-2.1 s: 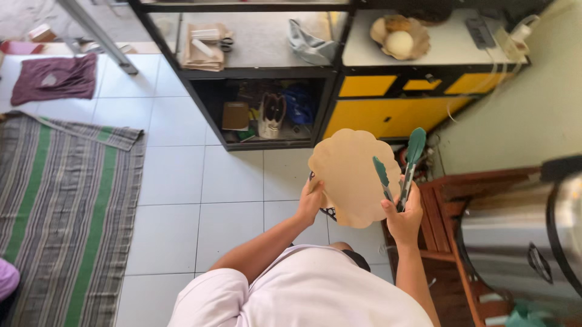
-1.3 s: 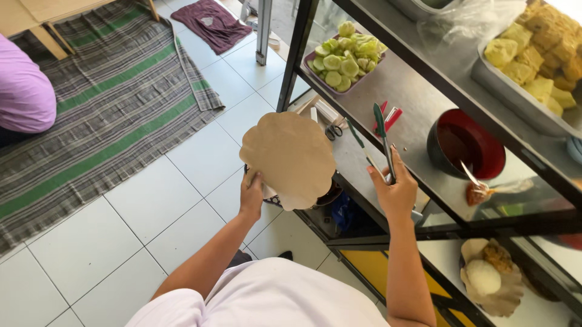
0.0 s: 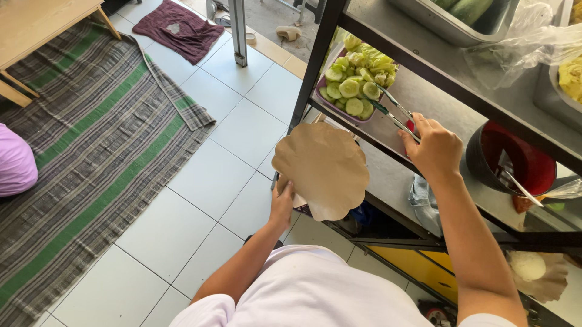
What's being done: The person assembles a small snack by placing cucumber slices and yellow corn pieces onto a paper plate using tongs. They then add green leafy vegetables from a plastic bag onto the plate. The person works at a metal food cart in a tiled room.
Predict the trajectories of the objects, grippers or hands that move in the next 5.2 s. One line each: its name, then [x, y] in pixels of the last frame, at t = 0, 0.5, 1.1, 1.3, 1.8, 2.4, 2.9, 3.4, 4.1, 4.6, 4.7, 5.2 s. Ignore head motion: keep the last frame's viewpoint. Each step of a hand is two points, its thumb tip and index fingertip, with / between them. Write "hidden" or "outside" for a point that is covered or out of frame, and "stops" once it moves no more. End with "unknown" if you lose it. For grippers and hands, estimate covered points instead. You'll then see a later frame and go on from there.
basket plate with scalloped brown paper liner: [321, 171] [317, 173] [296, 190] [288, 191] [276, 186] [286, 185] [285, 183] [285, 182] [290, 182] [296, 181] [297, 180] [302, 181]
green-tipped metal tongs: [397, 114] [407, 114] [327, 175] [317, 176] [312, 167] [327, 165] [381, 136] [371, 121] [386, 110] [381, 149] [367, 161] [345, 179]
cucumber slice: [371, 91] [381, 86] [294, 165] [284, 168] [276, 164] [288, 161] [288, 159] [286, 159] [291, 158] [299, 157] [300, 157] [305, 157]
cucumber slice: hidden hidden [348, 94] [348, 94] [348, 94] [348, 94] [348, 94] [348, 94] [362, 80] [346, 121] [333, 140] [314, 164]
left hand: [290, 182]/[290, 173] [285, 182]/[287, 175] [258, 198]/[263, 193] [252, 202]/[257, 195] [243, 204]/[247, 194] [253, 200]/[257, 193] [254, 197]/[259, 192] [254, 197]/[258, 191] [259, 196]/[263, 190] [263, 195]/[268, 189] [265, 195]/[270, 189] [268, 194]/[272, 189]
right hand: [400, 131]/[414, 115] [410, 129]/[423, 121] [336, 186]/[339, 177] [327, 187]/[330, 177] [320, 179]/[326, 166] [334, 180]/[339, 166] [377, 154]/[397, 138] [374, 139]/[389, 120] [388, 126]/[397, 117] [389, 165]/[392, 154] [380, 177]/[382, 167] [358, 191]/[359, 185]

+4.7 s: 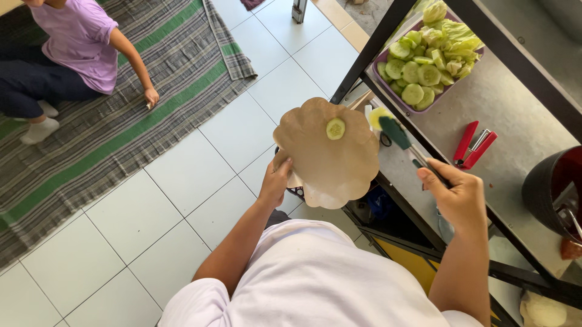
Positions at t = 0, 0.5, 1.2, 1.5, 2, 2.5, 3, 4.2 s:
basket plate with scalloped brown paper liner: [326, 153] [331, 154] [328, 156] [329, 156] [331, 154] [339, 159] [347, 179] [371, 196]
green-tipped metal tongs: [412, 151] [380, 164] [387, 161] [387, 159] [397, 163] [406, 175] [480, 230] outside
cucumber slice: [336, 129] [341, 131] [337, 134] [337, 133] [340, 131] [353, 138] [368, 163] [391, 175]
cucumber slice: [380, 119] [350, 140] [349, 141] [348, 140] [352, 139] [362, 146] [374, 176] [397, 185]
left hand: [290, 160]/[296, 155] [293, 159]/[299, 155] [291, 162]/[297, 156] [292, 162]/[297, 155] [294, 160]/[298, 154] [303, 159]/[308, 152] [314, 164]/[320, 161] [337, 191]/[340, 184]
right hand: [422, 171]/[427, 161] [391, 180]/[392, 173] [392, 179]/[399, 171] [392, 178]/[401, 168] [400, 182]/[407, 174] [409, 194]/[416, 184] [475, 260]/[492, 244] outside

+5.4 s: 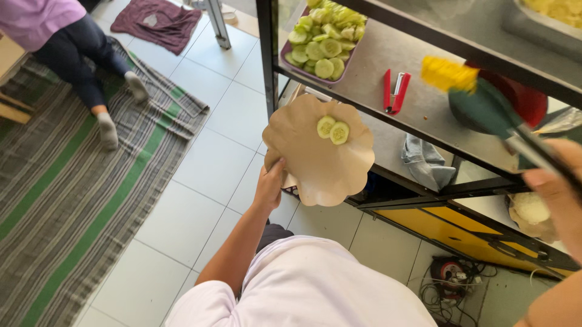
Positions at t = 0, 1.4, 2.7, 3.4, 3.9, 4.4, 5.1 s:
basket plate with scalloped brown paper liner: [319, 151] [307, 155] [294, 148] [306, 153] [316, 156] [316, 157] [338, 162]
green-tipped metal tongs: [518, 136] [335, 139] [342, 160] [349, 159] [341, 156] [385, 143] outside
cucumber slice: [326, 127] [310, 142] [293, 137] [306, 140] [313, 139] [313, 136] [340, 139]
cucumber slice: [339, 133] [321, 143] [304, 138] [316, 137] [323, 140] [324, 140] [351, 144]
yellow rectangular food piece: [448, 74] [294, 135] [272, 160] [283, 161] [292, 163] [294, 162] [317, 163]
left hand: [283, 159]/[287, 152] [272, 169]/[276, 162] [250, 165]/[257, 153] [262, 163]/[270, 154] [271, 163]/[282, 156] [273, 163]/[281, 156] [295, 159]/[304, 155]
right hand: [512, 171]/[528, 147] [345, 153]/[347, 139] [352, 177]/[359, 155] [360, 175]/[368, 153] [354, 175]/[362, 151] [397, 169]/[410, 144] outside

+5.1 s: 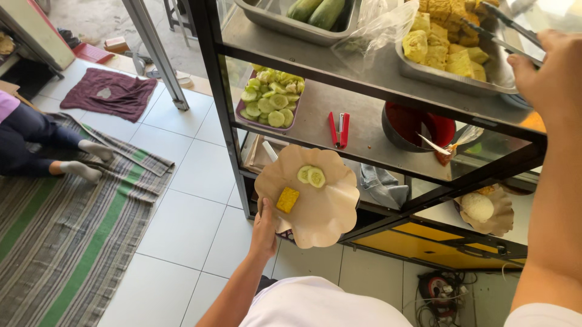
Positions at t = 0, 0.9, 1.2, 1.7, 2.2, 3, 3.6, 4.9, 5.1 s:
basket plate with scalloped brown paper liner: [306, 196] [299, 195] [298, 196] [306, 186] [302, 187] [298, 190] [305, 193] [321, 175] [317, 172]
green-tipped metal tongs: [506, 35] [501, 20] [529, 38] [410, 159] [337, 202] [334, 200] [334, 202] [529, 8] [514, 6]
cucumber slice: [305, 174] [297, 174] [295, 175] [300, 167] [295, 169] [290, 173] [295, 178] [321, 148] [319, 148]
cucumber slice: [316, 177] [309, 176] [307, 178] [311, 169] [305, 171] [300, 176] [305, 180] [332, 154] [330, 152]
yellow rectangular food piece: [287, 200] [282, 201] [280, 201] [283, 193] [279, 196] [276, 200] [277, 203] [294, 174] [292, 173]
yellow rectangular food piece: hidden outside outside [343, 132] [291, 209] [292, 205] [291, 212] [308, 186] [305, 183]
left hand: [265, 200]/[275, 194] [259, 203]/[267, 200] [257, 202]/[266, 199] [260, 197]/[268, 191] [258, 200]/[271, 197] [255, 204]/[261, 194] [261, 207]/[270, 198] [275, 178]/[281, 171] [273, 175]/[280, 168]
right hand: [512, 61]/[535, 60] [513, 49]/[536, 36] [538, 80]/[553, 64] [424, 176]/[424, 159] [353, 207]/[353, 196] [350, 210]/[350, 192] [351, 213]/[350, 193] [526, 28]/[559, 25] [507, 25]/[548, 18]

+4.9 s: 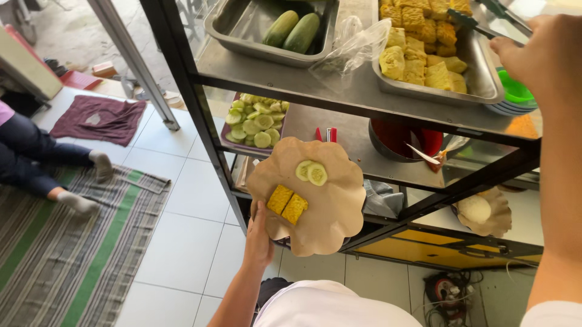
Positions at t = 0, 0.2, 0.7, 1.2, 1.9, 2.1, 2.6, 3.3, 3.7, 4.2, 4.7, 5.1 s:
basket plate with scalloped brown paper liner: [306, 196] [303, 194] [301, 194] [305, 195] [333, 195] [347, 211] [343, 222] [328, 194] [322, 197] stops
green-tipped metal tongs: [496, 23] [482, 19] [473, 27] [485, 26] [417, 206] [375, 220] [360, 213] [489, 66] [489, 45] [479, 45] [500, 37] [533, 68]
cucumber slice: [305, 170] [303, 169] [302, 170] [306, 171] [330, 175] [348, 192] [354, 206] [327, 174] [322, 175] stops
cucumber slice: [316, 174] [314, 173] [313, 174] [317, 175] [340, 182] [359, 200] [362, 218] [337, 180] [332, 181] stops
yellow rectangular food piece: [279, 198] [277, 196] [276, 195] [280, 196] [299, 194] [311, 199] [316, 202] [295, 190] [293, 194] stops
yellow rectangular food piece: [295, 209] [291, 206] [290, 205] [294, 206] [310, 208] [315, 219] hidden hidden hidden hidden hidden hidden
yellow rectangular food piece: hidden [457, 7] [451, 11] [458, 4] [354, 180] [322, 213] [311, 222] [306, 201] [305, 205] stops
yellow rectangular food piece: hidden hidden hidden hidden hidden hidden hidden hidden [446, 30] [446, 30] [458, 17] [459, 30]
left hand: [260, 204]/[267, 195] [257, 201]/[266, 192] [258, 199]/[266, 189] [262, 199]/[270, 190] [277, 193]/[287, 185] [288, 189]/[295, 185] [296, 190]/[307, 187] [275, 189]/[289, 187] [274, 195]/[287, 191] stops
right hand: [494, 42]/[526, 37] [477, 39]/[517, 29] [470, 43]/[501, 35] [486, 43]/[514, 50] [438, 229]/[433, 209] [390, 235]/[391, 211] [379, 226]/[376, 200] [460, 160]/[465, 141] [489, 67]/[515, 54] [491, 65]/[519, 52] [511, 58]/[537, 52] [534, 108]/[540, 105]

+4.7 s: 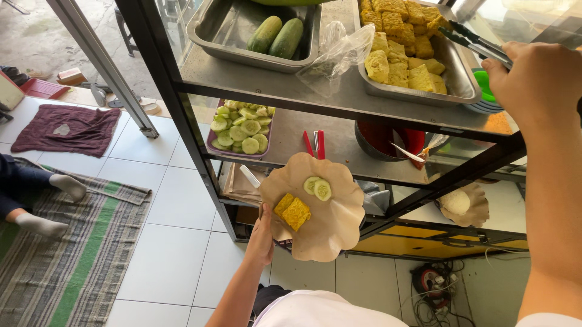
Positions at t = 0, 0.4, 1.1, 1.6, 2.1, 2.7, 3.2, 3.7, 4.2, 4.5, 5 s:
basket plate with scalloped brown paper liner: [312, 206] [312, 206] [322, 187] [315, 198] [298, 215] [272, 222] [258, 221] [259, 218] [261, 216] [268, 220] [271, 219]
green-tipped metal tongs: [477, 44] [509, 74] [381, 238] [365, 230] [344, 225] [290, 147] [253, 95] hidden hidden hidden hidden
cucumber slice: [311, 185] [312, 186] [314, 169] [309, 180] [294, 197] [267, 203] [250, 201] [253, 199] [255, 197] [263, 200] [264, 200]
cucumber slice: [322, 190] [323, 191] [327, 171] [321, 183] [305, 201] [277, 206] [261, 204] [263, 200] [265, 199] [273, 203] [275, 202]
yellow rectangular food piece: [284, 203] [283, 206] [291, 196] [284, 206] [268, 221] [244, 228] [231, 229] [233, 225] [234, 223] [241, 225] [244, 225]
yellow rectangular food piece: [296, 213] [296, 214] [305, 202] [298, 211] [281, 228] [256, 233] [244, 233] [246, 228] [247, 227] [253, 229] [256, 229]
yellow rectangular food piece: [437, 25] [439, 38] [317, 228] [309, 225] [296, 239] [272, 243] [259, 240] [261, 237] [262, 234] [269, 238] [272, 237]
left hand: [266, 205]/[278, 200] [265, 207]/[275, 200] [270, 204]/[277, 196] [264, 214]/[275, 202] [247, 228]/[258, 217] [224, 236]/[235, 227] [211, 238]/[224, 227] [213, 232]/[228, 223] [215, 230]/[230, 222] [222, 231]/[235, 225] [225, 232]/[238, 225]
right hand: [488, 64]/[511, 58] [512, 111]/[518, 108] [397, 252]/[397, 232] [378, 245]/[380, 227] [350, 244]/[354, 224] [299, 169]/[306, 151] [259, 102]/[272, 84] [265, 93]/[272, 83] [310, 104]/[321, 99] [311, 109]/[325, 101] [306, 93]/[310, 89]

